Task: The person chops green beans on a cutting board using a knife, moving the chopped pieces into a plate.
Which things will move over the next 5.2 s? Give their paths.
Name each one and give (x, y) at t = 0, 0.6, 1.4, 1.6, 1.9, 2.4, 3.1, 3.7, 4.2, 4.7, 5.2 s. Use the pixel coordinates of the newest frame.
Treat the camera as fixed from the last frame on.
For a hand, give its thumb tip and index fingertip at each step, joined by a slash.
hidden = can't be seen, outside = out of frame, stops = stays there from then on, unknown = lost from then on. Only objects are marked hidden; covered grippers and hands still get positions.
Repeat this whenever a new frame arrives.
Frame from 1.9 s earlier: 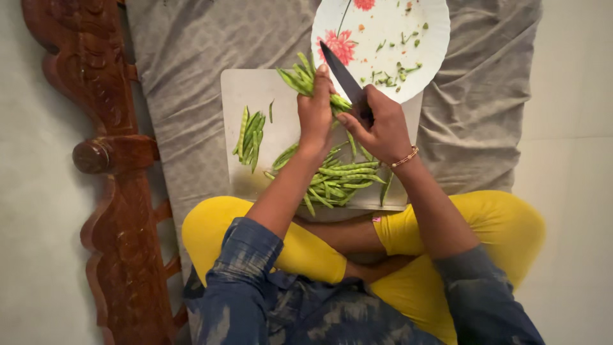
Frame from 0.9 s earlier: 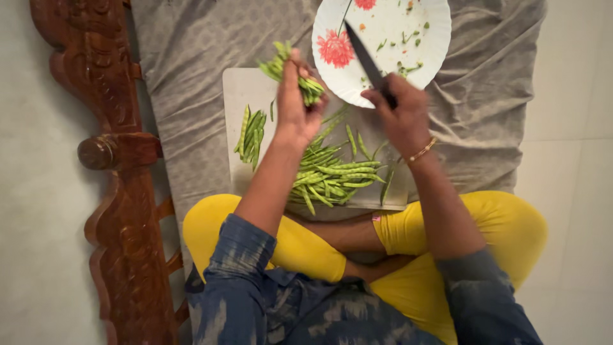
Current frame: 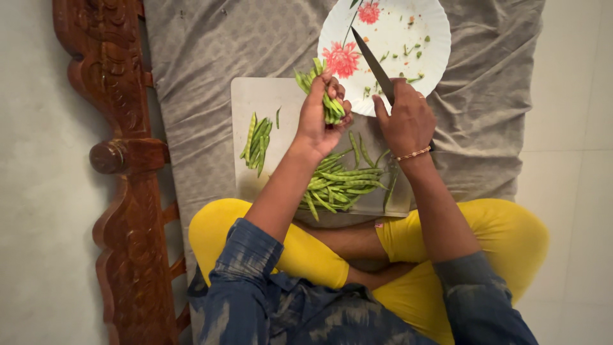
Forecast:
black-handled kitchen knife: (385, 83) (382, 85) (381, 89) (381, 89) (382, 89) (384, 91) (423, 104) (417, 172) (407, 170) (423, 174) (449, 152)
bunch of green beans: (322, 94) (322, 94) (315, 85) (309, 83) (243, 74) (249, 116) (256, 137) (267, 143) stops
bunch of green beans: hidden hidden hidden hidden hidden hidden hidden hidden hidden (352, 168) (375, 158)
left hand: (325, 72)/(327, 97) (327, 73)/(330, 95) (323, 73)/(330, 96) (319, 69)/(326, 92) (265, 67)/(245, 89) (255, 126)/(242, 124) (266, 149)/(242, 132) (347, 199)/(344, 171) (348, 178)/(351, 167) (351, 181)/(347, 165) (371, 176)/(361, 147)
right hand: (374, 96)/(394, 83) (372, 98)/(390, 90) (370, 100)/(388, 93) (371, 102)/(389, 94) (371, 103)/(389, 94) (372, 103)/(391, 94) (410, 120)/(430, 111) (409, 189)/(427, 177) (406, 184)/(422, 180) (418, 188)/(435, 176) (428, 171)/(435, 154)

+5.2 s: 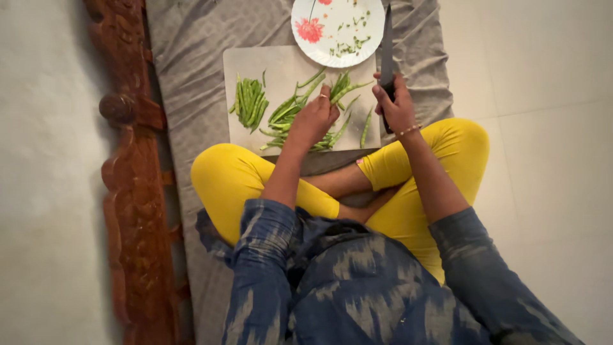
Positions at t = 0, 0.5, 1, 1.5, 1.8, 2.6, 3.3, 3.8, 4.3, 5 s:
black-handled kitchen knife: (387, 69) (371, 93) (367, 96) (380, 100) (382, 102) (361, 101) (362, 99) (361, 101) stops
bunch of green beans: (335, 94) (357, 108) (359, 113) (361, 107) (364, 103) (333, 111) (352, 116) (353, 124) (342, 113) (335, 115)
left hand: (334, 109)/(323, 88) (346, 124)/(341, 110) (343, 126)/(342, 115) (332, 126)/(326, 83) (367, 121)/(351, 104) (331, 97)/(337, 111) (375, 117)/(365, 108) (377, 125)/(368, 120) (354, 107)/(350, 102) (348, 110)/(339, 99)
right hand: (375, 87)/(378, 76) (357, 111)/(352, 94) (350, 116)/(353, 112) (366, 102)/(368, 103) (373, 102)/(370, 105) (374, 99)/(351, 102) (377, 101)/(354, 98) (382, 103)/(352, 100) (375, 107)/(344, 105) (375, 109)/(341, 105)

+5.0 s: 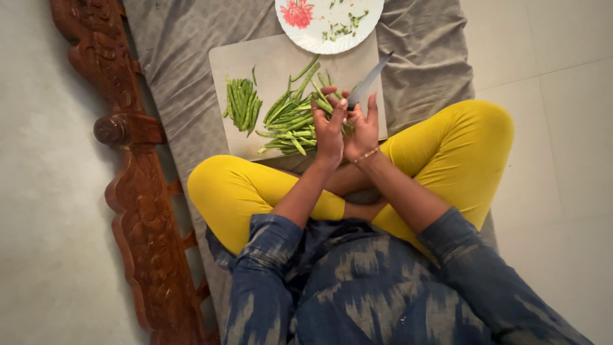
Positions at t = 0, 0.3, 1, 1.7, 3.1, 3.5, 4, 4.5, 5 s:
black-handled kitchen knife: (358, 92) (356, 97) (347, 43) (306, 25) outside (308, 30) (305, 42) stops
bunch of green beans: (330, 108) (333, 109) (293, 63) (286, 33) (278, 36) (287, 41) (294, 46) stops
left hand: (343, 102)/(333, 90) (347, 106)/(336, 89) (265, 44)/(284, 54) (260, 19)/(278, 27) (257, 18)/(270, 28) (272, 23)/(285, 31) (284, 25)/(295, 38) (292, 28)/(303, 44) (292, 31)/(301, 45)
right hand: (376, 95)/(338, 93) (376, 102)/(339, 97) (336, 64)/(337, 56) (307, 50)/(304, 42) (316, 26)/(334, 11) (304, 52)/(318, 30) (305, 57)/(321, 41) (304, 61)/(323, 42) (300, 58)/(321, 47)

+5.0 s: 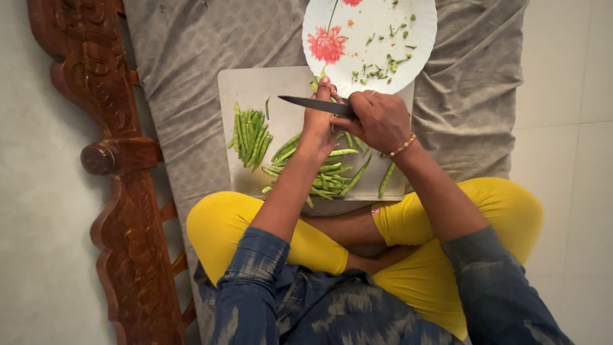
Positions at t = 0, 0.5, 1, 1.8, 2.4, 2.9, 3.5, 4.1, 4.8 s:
black-handled kitchen knife: (341, 109) (338, 99) (328, 95) (379, 52) (333, 109) (323, 98) (371, 51) (339, 105) (348, 93)
bunch of green beans: (329, 96) (314, 96) (292, 72) (295, 77) (316, 86) (304, 75) (304, 90) (316, 96) (325, 100)
left hand: (324, 79)/(333, 95) (309, 85)/(322, 86) (293, 53)/(305, 65) (278, 57)/(295, 75) (310, 70)/(324, 91) (311, 72)/(311, 72) (286, 66)/(299, 84) (297, 74)/(314, 89) (306, 77)/(321, 94)
right hand: (331, 122)/(358, 112) (327, 113)/(352, 110) (334, 104)/(341, 118) (355, 76)/(387, 49) (331, 120)/(345, 104) (328, 108)/(334, 112) (356, 81)/(377, 65) (337, 117)/(346, 101) (349, 101)/(354, 92)

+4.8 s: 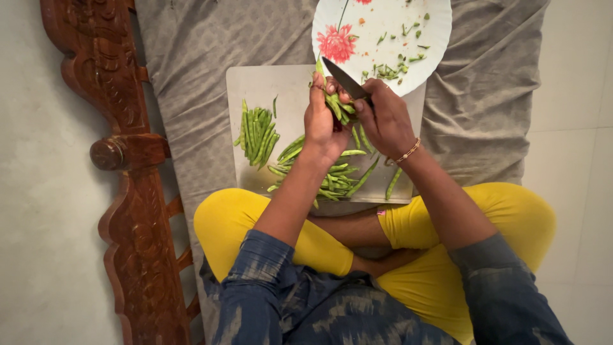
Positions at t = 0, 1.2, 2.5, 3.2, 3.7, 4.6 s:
black-handled kitchen knife: (357, 92) (403, 45) (390, 60) (389, 68) (390, 68) (370, 74)
bunch of green beans: (333, 99) (343, 86) (372, 124) (372, 119) (369, 116) (344, 98)
left hand: (314, 75)/(330, 92) (358, 91)/(353, 87) (388, 131)/(376, 116) (388, 126)/(375, 122) (378, 119)/(378, 116) (363, 101)/(342, 97)
right hand: (358, 100)/(364, 91) (391, 65)/(403, 55) (392, 76)/(373, 66) (402, 98)/(373, 70) (405, 107)/(377, 61) (365, 95)/(368, 76)

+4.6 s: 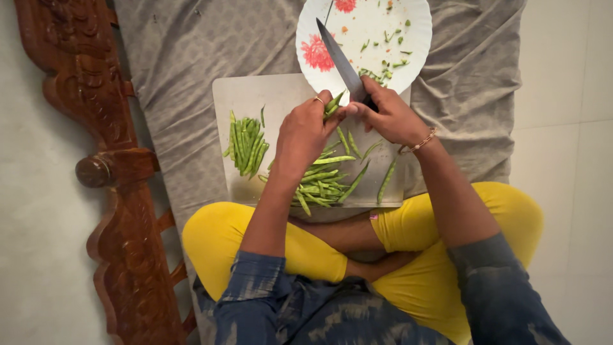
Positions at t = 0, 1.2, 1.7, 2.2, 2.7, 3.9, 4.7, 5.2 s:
black-handled kitchen knife: (353, 84) (359, 78) (350, 90) (329, 115) (343, 112) (361, 91) (356, 91) (368, 73)
bunch of green beans: (329, 109) (332, 109) (327, 104) (328, 104) (331, 108) (334, 108) (336, 108) (340, 105)
left hand: (347, 111)/(327, 108) (344, 109)/(325, 106) (340, 112)/(317, 105) (327, 117)/(321, 97) (343, 117)/(327, 106) (349, 109)/(332, 101) (348, 111)/(332, 98) (353, 106)/(335, 99)
right hand: (350, 105)/(351, 86) (342, 106)/(349, 99) (335, 121)/(352, 105) (330, 121)/(334, 112) (348, 116)/(350, 106) (349, 112)/(355, 101) (352, 102)/(366, 89) (355, 113)/(368, 80)

